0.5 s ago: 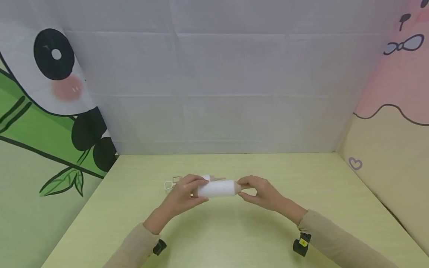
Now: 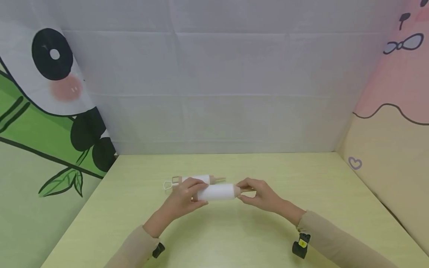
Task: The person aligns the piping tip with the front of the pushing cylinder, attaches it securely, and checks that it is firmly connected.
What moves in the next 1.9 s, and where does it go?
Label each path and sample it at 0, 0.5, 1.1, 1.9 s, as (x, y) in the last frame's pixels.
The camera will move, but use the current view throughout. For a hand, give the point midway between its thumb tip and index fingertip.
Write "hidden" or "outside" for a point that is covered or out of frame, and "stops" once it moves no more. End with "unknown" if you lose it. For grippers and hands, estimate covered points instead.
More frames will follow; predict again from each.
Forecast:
white piping syringe with beige tip: (216, 192) (211, 195) (195, 202) (195, 210)
left hand: (201, 195) (197, 197) (181, 204) (182, 210)
right hand: (232, 193) (231, 196) (244, 191) (247, 190)

